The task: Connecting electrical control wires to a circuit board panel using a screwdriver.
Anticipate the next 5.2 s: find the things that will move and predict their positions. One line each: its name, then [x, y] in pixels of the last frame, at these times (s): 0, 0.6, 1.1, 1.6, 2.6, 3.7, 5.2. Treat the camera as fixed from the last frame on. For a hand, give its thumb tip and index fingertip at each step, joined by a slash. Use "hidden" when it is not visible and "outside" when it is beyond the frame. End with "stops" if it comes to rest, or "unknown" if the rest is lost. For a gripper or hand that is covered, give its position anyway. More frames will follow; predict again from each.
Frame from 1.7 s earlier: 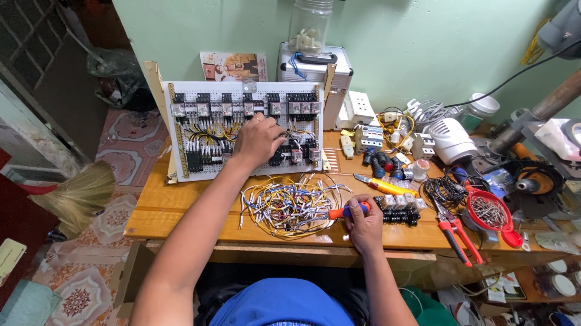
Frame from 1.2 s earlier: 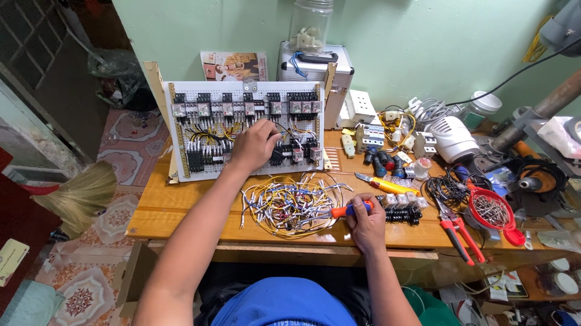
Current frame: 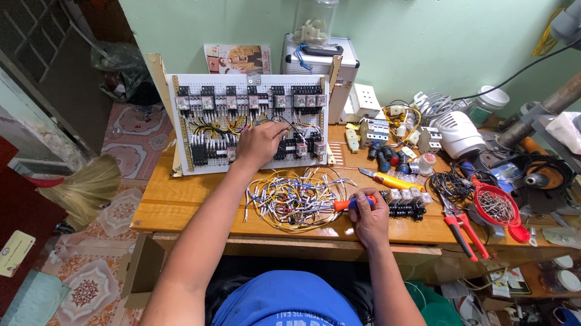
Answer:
orange and blue screwdriver: [341, 206] [340, 206] [341, 206] [342, 201] [303, 153] [291, 145] [288, 145]
right hand: [359, 193]/[356, 195] [358, 194]/[356, 196] [358, 193]/[356, 196] [360, 190]/[358, 193] [304, 158]/[310, 156] [286, 164]/[291, 160] [291, 156]/[289, 154]

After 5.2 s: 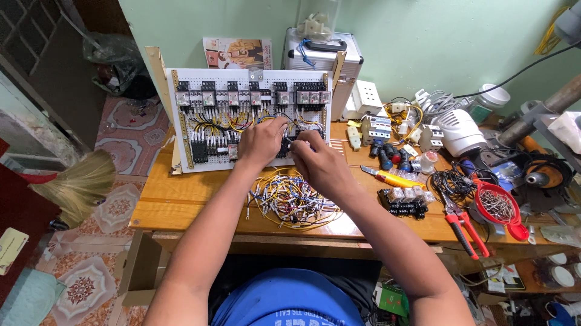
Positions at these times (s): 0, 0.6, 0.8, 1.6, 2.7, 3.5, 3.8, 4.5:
orange and blue screwdriver: [293, 142] [294, 144] [295, 144] [294, 144] [303, 157] [301, 151] stops
left hand: [285, 126]/[287, 125] [284, 126]/[287, 124] [284, 126]/[286, 125] [283, 123]/[285, 122] [273, 120]/[277, 117] [273, 125]/[282, 127] [274, 126]/[281, 126] [276, 127]/[278, 120]
right hand: [296, 153]/[294, 151] [295, 154]/[295, 150] [297, 157]/[293, 151] [297, 157]/[293, 150] [303, 159]/[293, 153] [315, 170]/[308, 158] [305, 172]/[311, 157] [300, 164]/[305, 153]

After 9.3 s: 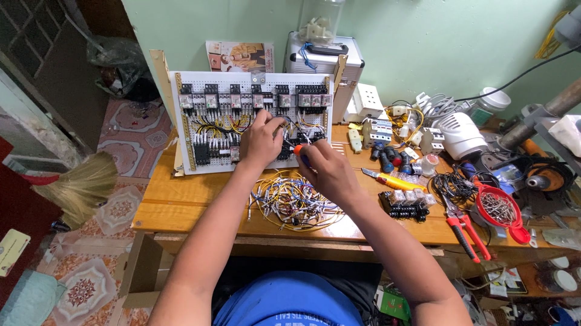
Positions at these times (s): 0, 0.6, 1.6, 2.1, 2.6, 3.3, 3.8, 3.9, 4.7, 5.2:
left hand: [281, 131]/[284, 124] [285, 130]/[287, 126] [290, 126]/[280, 128] [290, 125]/[279, 128] [289, 120]/[278, 125] [290, 126]/[281, 129] [287, 124]/[280, 126] [286, 123]/[281, 123] [284, 125]/[282, 119] [276, 128]/[277, 114]
right hand: [299, 158]/[302, 153] [290, 159]/[295, 156] [296, 163]/[292, 155] [291, 162]/[293, 157] [298, 165]/[292, 158] [307, 162]/[291, 154] [316, 160]/[302, 151] [308, 164]/[307, 151] [313, 161]/[296, 152] [302, 171]/[300, 153]

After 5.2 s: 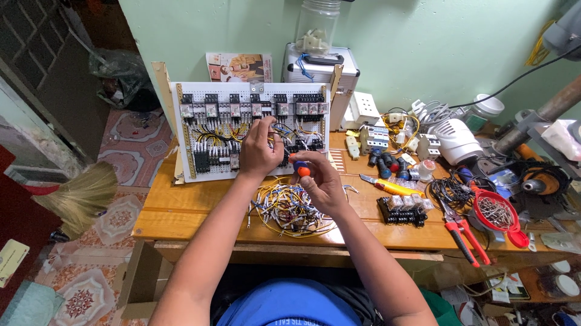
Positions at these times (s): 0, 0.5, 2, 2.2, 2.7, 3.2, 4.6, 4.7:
orange and blue screwdriver: [294, 160] [294, 160] [295, 157] [296, 159] [299, 159] [299, 161] [287, 155] [285, 153]
left hand: [274, 136]/[276, 122] [275, 137]/[277, 129] [276, 137]/[278, 133] [277, 136]/[278, 132] [277, 137]/[278, 133] [276, 127]/[276, 128] [280, 136]/[279, 135] [279, 136]/[279, 135]
right hand: [301, 177]/[298, 159] [302, 176]/[301, 160] [304, 172]/[300, 157] [308, 175]/[298, 158] [298, 179]/[309, 160] [301, 175]/[310, 164] [284, 165]/[289, 163] [284, 163]/[285, 160]

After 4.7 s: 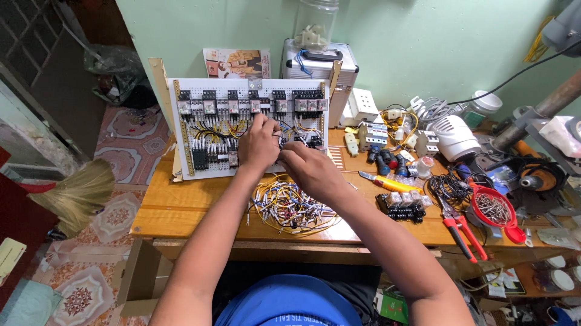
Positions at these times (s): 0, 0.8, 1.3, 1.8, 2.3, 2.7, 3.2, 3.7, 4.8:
orange and blue screwdriver: [284, 150] [290, 155] [290, 155] [290, 162] [290, 157] [291, 157] [296, 161] [292, 157] [289, 159]
right hand: [283, 160]/[285, 157] [287, 166]/[290, 166] [289, 171]/[283, 163] [287, 173]/[280, 161] [293, 174]/[288, 159] [293, 177]/[300, 158] [303, 167]/[295, 159] [294, 178]/[302, 160] [294, 179]/[293, 163]

